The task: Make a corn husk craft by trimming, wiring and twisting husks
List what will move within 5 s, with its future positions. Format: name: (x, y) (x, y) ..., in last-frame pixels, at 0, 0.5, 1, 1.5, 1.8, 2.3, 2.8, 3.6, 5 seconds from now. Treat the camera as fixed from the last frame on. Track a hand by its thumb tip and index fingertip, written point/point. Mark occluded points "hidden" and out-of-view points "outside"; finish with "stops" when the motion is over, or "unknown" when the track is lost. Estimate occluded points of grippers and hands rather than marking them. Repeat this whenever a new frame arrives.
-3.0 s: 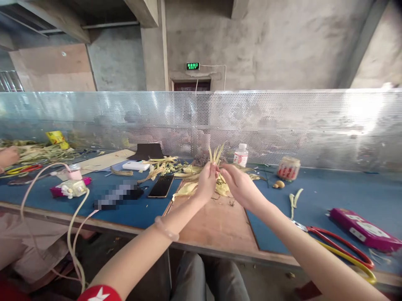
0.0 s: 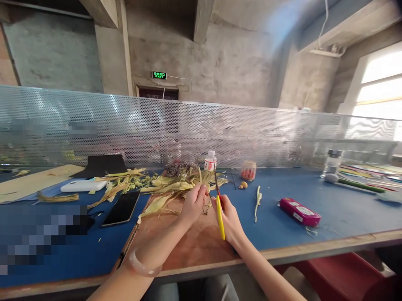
small bunch of corn husk strips: (203, 182) (207, 184) (211, 184) (214, 185) (214, 185) (212, 184) (210, 184) (216, 187) (213, 185)
scissors with red and yellow handles: (219, 201) (221, 201) (223, 202) (226, 203) (228, 202) (229, 204) (228, 204) (232, 203) hidden
left hand: (206, 187)/(206, 196) (209, 189)/(209, 199) (215, 192)/(212, 202) (216, 193)/(214, 204) (217, 195)/(215, 204) (215, 193)/(214, 202) (213, 190)/(213, 200) (218, 195)/(216, 205) (216, 192)/(215, 203)

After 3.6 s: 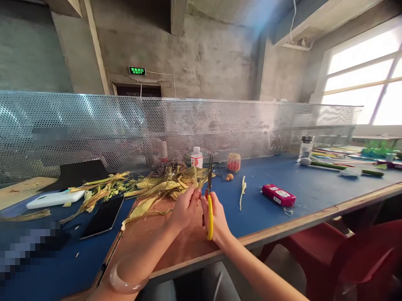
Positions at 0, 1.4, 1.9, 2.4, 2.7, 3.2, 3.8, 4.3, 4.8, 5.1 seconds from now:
scissors with red and yellow handles: (209, 198) hidden (214, 199) (210, 198) (211, 198) (213, 198) (218, 196) (213, 197) (215, 197) (229, 195)
left hand: (200, 191)/(198, 202) (198, 189)/(198, 200) (194, 185)/(194, 197) (194, 186)/(194, 197) (196, 188)/(195, 198) stops

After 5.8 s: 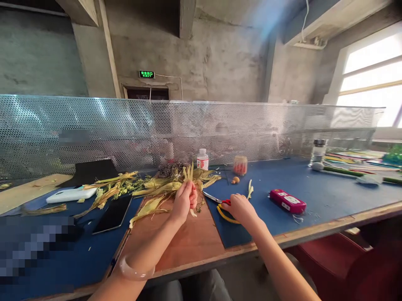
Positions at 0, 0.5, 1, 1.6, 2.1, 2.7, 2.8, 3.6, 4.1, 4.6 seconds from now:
small bunch of corn husk strips: (190, 181) (184, 178) (190, 179) (195, 181) (194, 182) (196, 182) (195, 182) (155, 172) (53, 168) (70, 217)
scissors with red and yellow handles: (223, 205) (232, 209) stops
left hand: (193, 180)/(194, 190) (190, 179)/(193, 183) (191, 183)/(195, 186) (195, 186)/(197, 193) (197, 186)/(198, 193) (200, 188)/(203, 189) (200, 189)/(204, 188) (163, 176)/(161, 184) (70, 163)/(68, 172) (75, 234)/(76, 232)
right hand: (224, 203)/(231, 205) (185, 209)/(189, 214) (194, 177)/(193, 179) (197, 180)/(197, 183) (200, 179)/(198, 181) (198, 180)/(195, 183) (197, 181)/(192, 182) (151, 151)/(155, 162) (102, 214)/(101, 218) (90, 214)/(92, 219)

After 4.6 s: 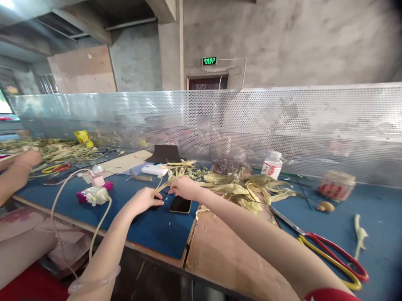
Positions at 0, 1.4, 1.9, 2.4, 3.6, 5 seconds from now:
small bunch of corn husk strips: (160, 189) (219, 175) (215, 179) (208, 178) (212, 186) (212, 188)
scissors with red and yellow handles: (308, 238) (308, 238) (314, 240) (247, 221) (222, 210) hidden
thin black wire: (165, 196) (225, 196) (224, 190) (216, 182) (222, 188) (222, 190)
left hand: (163, 204)/(162, 201) (224, 186)/(220, 189) (220, 181)/(218, 185) (215, 179)/(213, 185) (221, 187)/(217, 191) (222, 190)/(218, 193)

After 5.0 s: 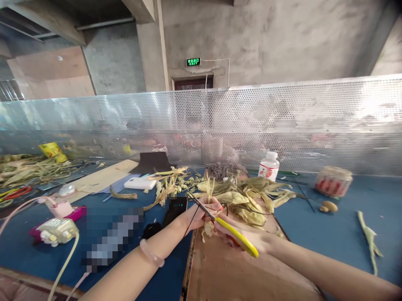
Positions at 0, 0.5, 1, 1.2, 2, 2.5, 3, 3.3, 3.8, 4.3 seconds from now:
small bunch of corn husk strips: (209, 205) (207, 205) (199, 176) (223, 183) (250, 207) (255, 213) (247, 212) (250, 209) (255, 213) (257, 215)
scissors with red and yellow handles: hidden (218, 221) (303, 216) (328, 243) (357, 253) stops
thin black wire: (221, 207) (222, 203) (216, 184) (241, 190) (274, 214) (270, 261) (259, 253) (263, 252) (284, 280) (286, 282)
left hand: (221, 207)/(217, 211) (218, 201)/(214, 205) (211, 180)/(209, 184) (238, 186)/(234, 191) (264, 209)/(263, 219) (266, 212)/(274, 227) (264, 212)/(264, 227) (260, 211)/(267, 216) (264, 212)/(268, 216) (268, 216)/(271, 222)

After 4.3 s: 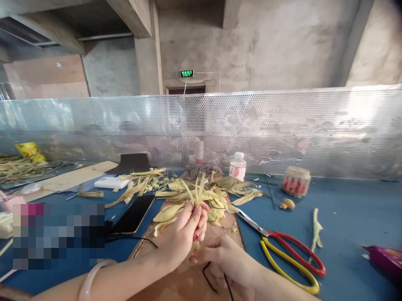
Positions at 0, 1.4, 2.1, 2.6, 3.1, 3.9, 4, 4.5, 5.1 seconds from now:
thin black wire: (210, 272) (197, 194) (197, 201) (198, 207) (198, 205) (200, 205) (199, 205) (199, 205) (199, 209)
left hand: (202, 207)/(207, 213) (205, 212)/(207, 218) (199, 211)/(196, 219) (199, 205)/(195, 219) (196, 198)/(194, 215) (195, 199)/(195, 221) (195, 200)/(196, 220) (195, 199)/(197, 220) (198, 199)/(198, 226)
right hand: (193, 254)/(206, 266) (209, 185)/(203, 189) (199, 196)/(194, 202) (206, 213)/(201, 209) (206, 214)/(199, 206) (208, 211)/(200, 199) (208, 210)/(200, 199) (208, 209)/(202, 198) (204, 208)/(201, 221)

